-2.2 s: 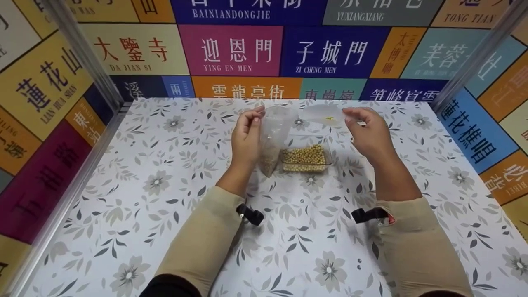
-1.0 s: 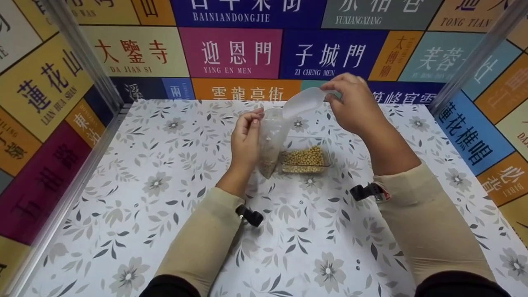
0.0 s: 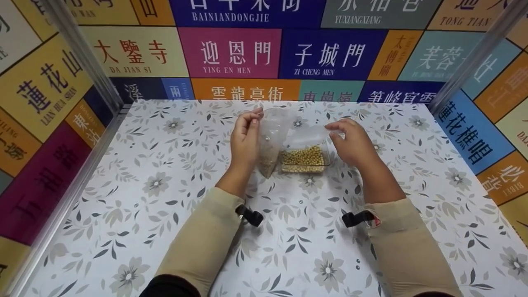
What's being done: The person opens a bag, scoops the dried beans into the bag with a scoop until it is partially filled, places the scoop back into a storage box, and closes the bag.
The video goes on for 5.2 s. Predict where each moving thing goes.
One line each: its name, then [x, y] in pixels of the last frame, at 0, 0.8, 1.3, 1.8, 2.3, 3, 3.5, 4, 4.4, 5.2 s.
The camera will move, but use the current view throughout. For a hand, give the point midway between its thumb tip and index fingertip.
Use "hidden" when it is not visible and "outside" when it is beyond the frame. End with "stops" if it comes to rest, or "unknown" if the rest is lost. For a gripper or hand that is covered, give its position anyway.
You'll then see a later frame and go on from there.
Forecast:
translucent plastic zip bag: [271, 141] [271, 142] [271, 142] [267, 142] [249, 147] [243, 149] [244, 151] [249, 157] [256, 154] [257, 154]
translucent white plastic scoop: [309, 136] [301, 149] [300, 148] hidden hidden [303, 150] [303, 150] hidden hidden hidden
left hand: [263, 115] [263, 115] [263, 115] [256, 117] [240, 124] [234, 121] [236, 120] [239, 124] [241, 125] [244, 128]
right hand: [334, 127] [323, 142] [322, 136] [293, 125] [271, 125] [259, 131] [258, 132] [273, 132] [282, 128] [281, 131]

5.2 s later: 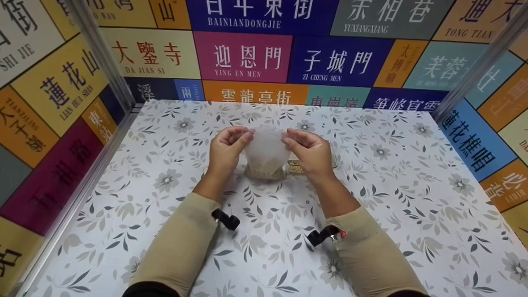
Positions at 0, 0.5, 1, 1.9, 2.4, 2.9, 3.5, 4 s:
left hand: [255, 128] [254, 128] [255, 127] [264, 133] [263, 134] [266, 133] [269, 137] [270, 138]
right hand: [291, 132] [292, 133] [292, 132] [287, 134] [287, 136] [286, 135] [280, 137] [280, 138]

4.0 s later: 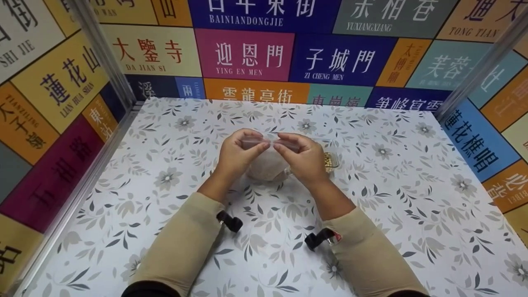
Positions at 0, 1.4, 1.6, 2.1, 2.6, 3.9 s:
translucent plastic zip bag: [268, 161] [268, 156] [268, 155] [268, 154] [266, 153] [267, 149]
left hand: [271, 137] [261, 129] [258, 128] [251, 126] [249, 124] [237, 114]
right hand: [281, 137] [291, 131] [293, 130] [298, 129] [297, 127] [303, 120]

